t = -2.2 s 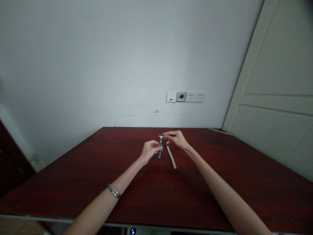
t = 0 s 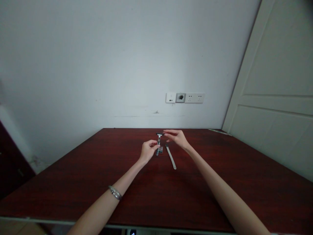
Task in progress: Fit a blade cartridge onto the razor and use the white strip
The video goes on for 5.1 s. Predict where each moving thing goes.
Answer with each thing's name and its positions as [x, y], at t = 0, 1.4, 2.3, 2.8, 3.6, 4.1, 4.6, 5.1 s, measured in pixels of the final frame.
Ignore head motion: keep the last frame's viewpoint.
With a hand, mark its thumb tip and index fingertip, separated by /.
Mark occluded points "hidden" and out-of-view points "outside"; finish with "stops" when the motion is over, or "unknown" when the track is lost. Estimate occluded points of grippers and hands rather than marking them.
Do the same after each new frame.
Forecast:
silver and black razor handle: [158, 145] [154, 140] [149, 143] [151, 148] [152, 150] stops
green razor blade cartridge: [159, 134] [152, 129] [147, 133] [154, 140] [155, 144] stops
left hand: [159, 146]/[159, 143] [154, 139]/[154, 136] [150, 139]/[149, 137] [152, 147]/[152, 146] [153, 150]/[152, 148] [151, 146]/[150, 146] [148, 149]/[145, 148] [147, 149]/[146, 149]
right hand: [165, 135]/[163, 132] [155, 149]/[157, 152] [162, 140]/[165, 146] [167, 139]/[169, 146] [162, 151]/[160, 144] [160, 154]/[157, 143] [161, 152]/[158, 142] [163, 146]/[160, 142]

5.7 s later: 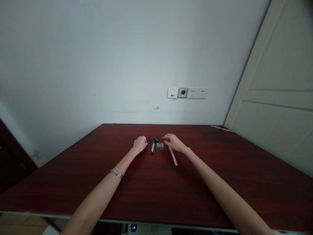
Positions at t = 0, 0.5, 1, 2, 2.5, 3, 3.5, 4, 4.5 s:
green razor blade cartridge: [148, 142] [152, 143] [157, 144] [161, 144] stops
right hand: [165, 141]/[162, 139] [164, 141]/[162, 140] [161, 144]/[160, 142] [164, 145]/[163, 145] [164, 145]/[163, 145] [163, 145]/[162, 145] [162, 145]/[162, 145] [166, 140]/[166, 140] [168, 143]/[168, 143]

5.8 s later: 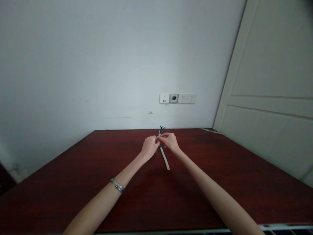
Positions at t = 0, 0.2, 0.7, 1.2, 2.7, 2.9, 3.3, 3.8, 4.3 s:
silver and black razor handle: [159, 136] [164, 137] [196, 144] [196, 146] [197, 149] stops
green razor blade cartridge: [163, 127] [166, 126] [192, 138] [192, 141] stops
green razor blade cartridge: [153, 151] [153, 151] [153, 151] [154, 150] [162, 152] [165, 152] [181, 146] [204, 146] [203, 147]
clear plastic cartridge case: [155, 152] [155, 152] [155, 152] [154, 150] [162, 151] [165, 151] [181, 145] [203, 145] [202, 147]
left hand: [159, 141]/[157, 142] [161, 142]/[158, 141] [154, 151]/[153, 145] [154, 154]/[154, 149] [160, 157]/[161, 143] [164, 157]/[164, 141] [168, 151]/[166, 137] [158, 146]/[157, 141] [156, 147]/[155, 143]
right hand: [158, 137]/[159, 138] [164, 135]/[165, 136] [195, 145]/[196, 145] [196, 147]/[197, 149] [166, 159]/[163, 147] [168, 158]/[165, 148] [185, 151]/[182, 144] [208, 151]/[204, 145] [207, 152]/[201, 145]

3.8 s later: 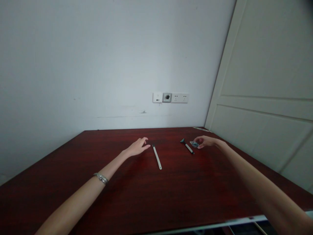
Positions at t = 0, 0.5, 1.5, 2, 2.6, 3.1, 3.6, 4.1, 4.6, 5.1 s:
long white toothbrush-like strip: [157, 157] [157, 157] [156, 156] [167, 148] [203, 148] [203, 148] [204, 148] [205, 151] stops
left hand: [150, 146]/[148, 141] [148, 147]/[147, 143] [140, 149]/[143, 148] [136, 150]/[141, 151] [135, 150]/[141, 150] [136, 150]/[141, 150] [136, 150]/[141, 150] [136, 151]/[140, 150] [139, 152]/[137, 144] [140, 152]/[138, 148]
right hand: [199, 149]/[195, 143] [198, 150]/[193, 143] [156, 158]/[157, 157] [169, 151]/[169, 153] [201, 150]/[202, 151] [201, 150]/[201, 149] [200, 147]/[199, 144] [171, 144]/[169, 136] [157, 153]/[155, 147] [158, 152]/[156, 151]

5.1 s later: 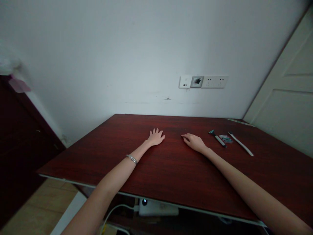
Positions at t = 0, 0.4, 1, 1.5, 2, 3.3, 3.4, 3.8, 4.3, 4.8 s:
silver and black razor handle: [220, 140] [220, 140] [220, 140] [220, 138] [219, 137] [166, 128] [161, 130] [159, 132] [157, 135] [157, 136]
green razor blade cartridge: [211, 132] [211, 132] [212, 131] [212, 131] [211, 130] [164, 118] [160, 121] [159, 124] [157, 128] [159, 129]
left hand: [165, 136]/[163, 132] [165, 136]/[162, 131] [165, 135]/[163, 131] [168, 130]/[169, 130] [170, 130]/[172, 130] [168, 124]/[165, 128] [163, 126]/[160, 130] unknown
right hand: [184, 138]/[181, 136] [184, 138]/[181, 136] [211, 129]/[210, 128] [221, 138]/[224, 141] [221, 139]/[223, 141] [212, 127]/[211, 123] [222, 132]/[219, 126] [234, 142]/[224, 133] [232, 141]/[222, 134] [228, 138]/[224, 133]

